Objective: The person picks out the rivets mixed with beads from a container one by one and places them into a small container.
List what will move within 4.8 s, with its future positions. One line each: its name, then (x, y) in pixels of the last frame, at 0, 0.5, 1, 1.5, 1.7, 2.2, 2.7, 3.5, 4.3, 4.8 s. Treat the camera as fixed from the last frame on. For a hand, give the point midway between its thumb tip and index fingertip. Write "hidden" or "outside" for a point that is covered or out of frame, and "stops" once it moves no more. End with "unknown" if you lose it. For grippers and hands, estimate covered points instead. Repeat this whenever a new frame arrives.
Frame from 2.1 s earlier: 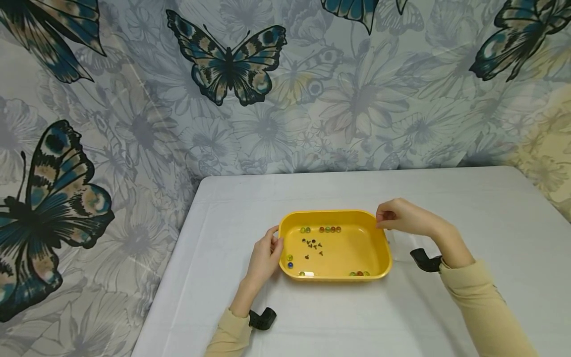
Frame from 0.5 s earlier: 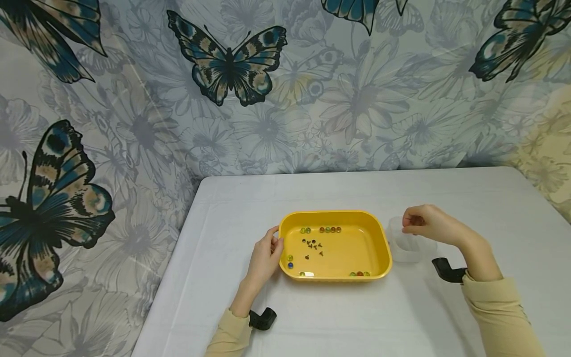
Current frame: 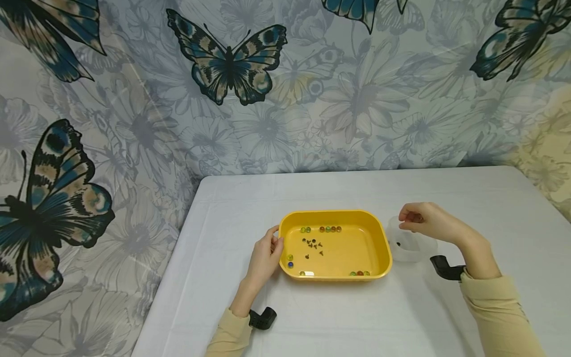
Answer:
right hand: (409, 227) (399, 219) (386, 219) (374, 217) (369, 218) (354, 222) (344, 229) (334, 237) (330, 247) (327, 251)

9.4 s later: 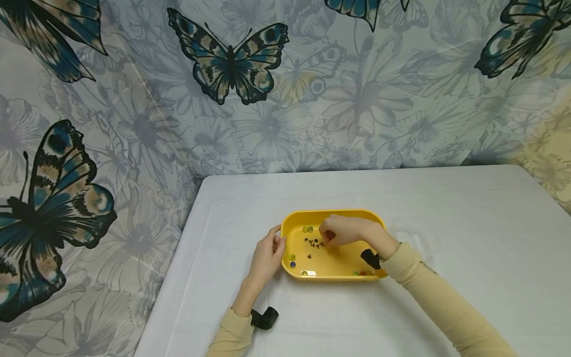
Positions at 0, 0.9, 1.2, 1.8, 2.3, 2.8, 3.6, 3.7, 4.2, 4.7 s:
small dark metal rivet: (325, 245) (334, 238) (338, 236) (349, 234) (361, 230) (375, 229) (390, 230) (392, 230) (401, 231) (404, 231)
right hand: (336, 248) (343, 240) (347, 239) (358, 235) (370, 230) (385, 230) (401, 231) (403, 231) (411, 234) (415, 235)

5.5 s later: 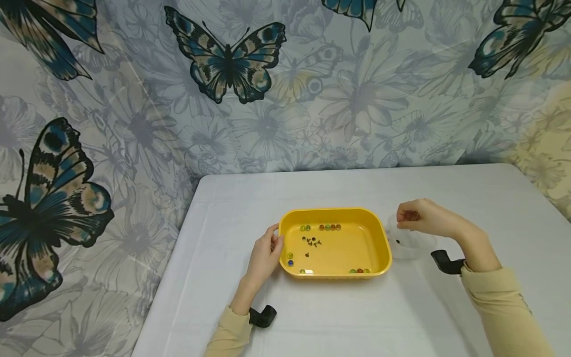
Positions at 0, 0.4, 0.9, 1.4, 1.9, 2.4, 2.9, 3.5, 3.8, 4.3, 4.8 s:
right hand: (408, 227) (400, 222) (389, 219) (376, 216) (361, 217) (349, 220) (340, 227) (332, 232) (330, 234) (328, 239) (327, 243)

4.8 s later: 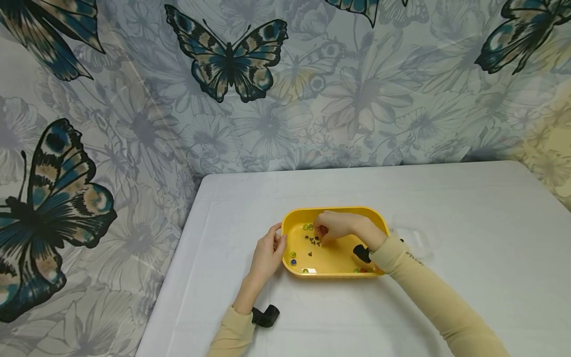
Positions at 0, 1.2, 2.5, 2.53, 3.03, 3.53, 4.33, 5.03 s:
small dark metal rivet: (322, 242) hidden hidden hidden (323, 241) (326, 239) (331, 236) (345, 230)
right hand: (330, 242) (331, 244) (330, 245) (331, 245) (333, 244) (336, 243) (340, 235) (354, 232)

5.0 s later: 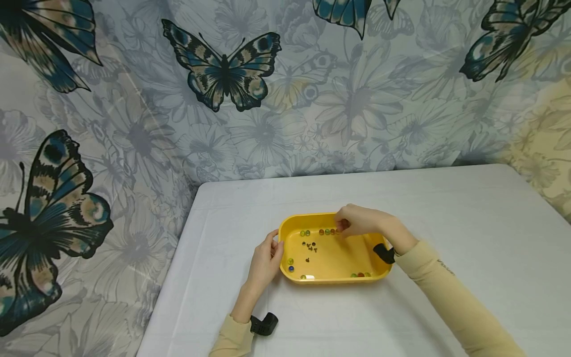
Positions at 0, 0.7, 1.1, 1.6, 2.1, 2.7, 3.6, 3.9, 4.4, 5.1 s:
small dark metal rivet: (341, 234) (358, 229) (368, 227) (378, 225) (385, 226) (391, 226) (399, 227) hidden hidden hidden
right hand: (349, 236) (368, 230) (379, 228) (388, 227) (396, 226) (401, 227) (411, 228) (411, 228) (410, 225) (394, 220)

